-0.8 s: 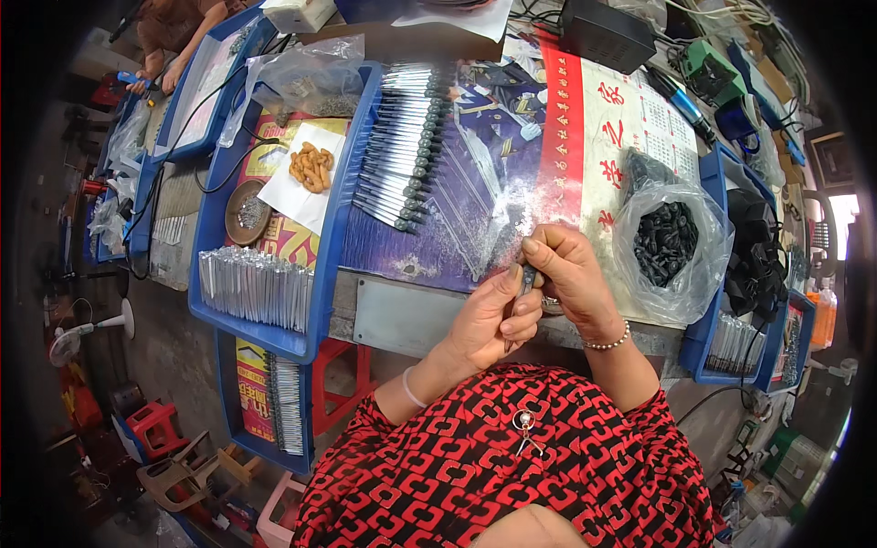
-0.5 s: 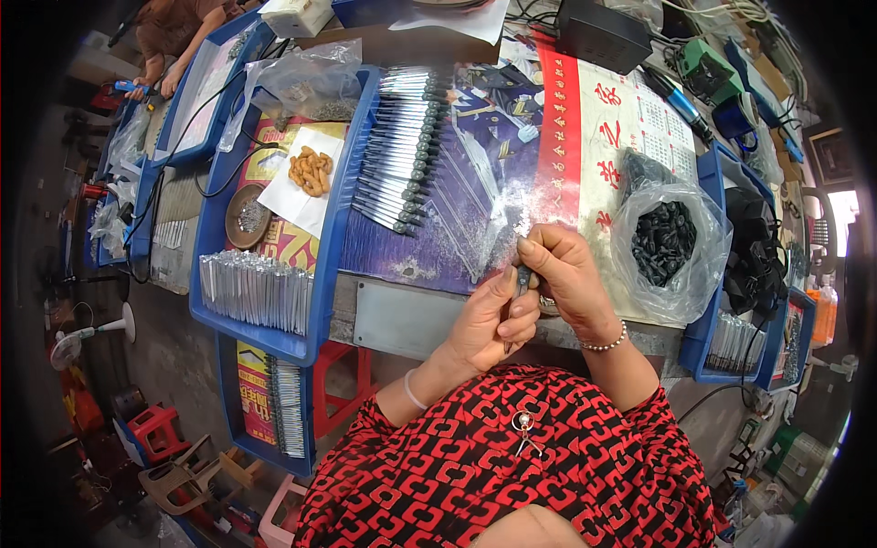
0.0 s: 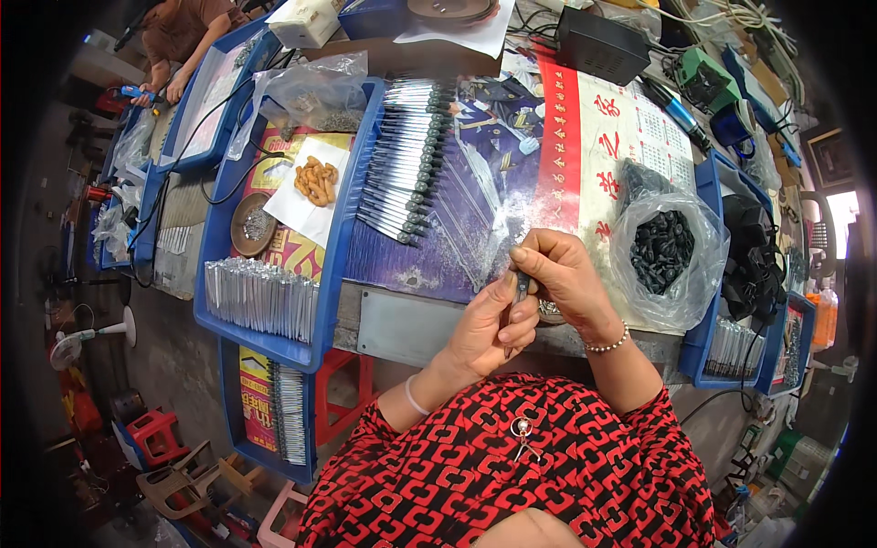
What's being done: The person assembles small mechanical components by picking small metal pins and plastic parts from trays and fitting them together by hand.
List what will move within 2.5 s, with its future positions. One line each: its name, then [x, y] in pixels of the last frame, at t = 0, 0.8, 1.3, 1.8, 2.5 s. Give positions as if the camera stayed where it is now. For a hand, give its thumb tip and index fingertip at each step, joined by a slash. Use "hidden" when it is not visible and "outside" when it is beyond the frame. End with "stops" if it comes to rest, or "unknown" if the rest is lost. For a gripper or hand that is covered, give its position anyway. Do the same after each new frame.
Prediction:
metal rod with dark plastic head: [521, 284] [475, 286] [474, 286] [488, 293] [513, 287]
left hand: [504, 273]/[527, 289] [457, 277]/[484, 294] [455, 278]/[483, 287] [470, 284]/[497, 296] [497, 284]/[515, 293]
right hand: [516, 249]/[518, 263] [689, 420]/[665, 382] [571, 292]/[571, 282] [548, 280]/[553, 273] [524, 292]/[529, 285]

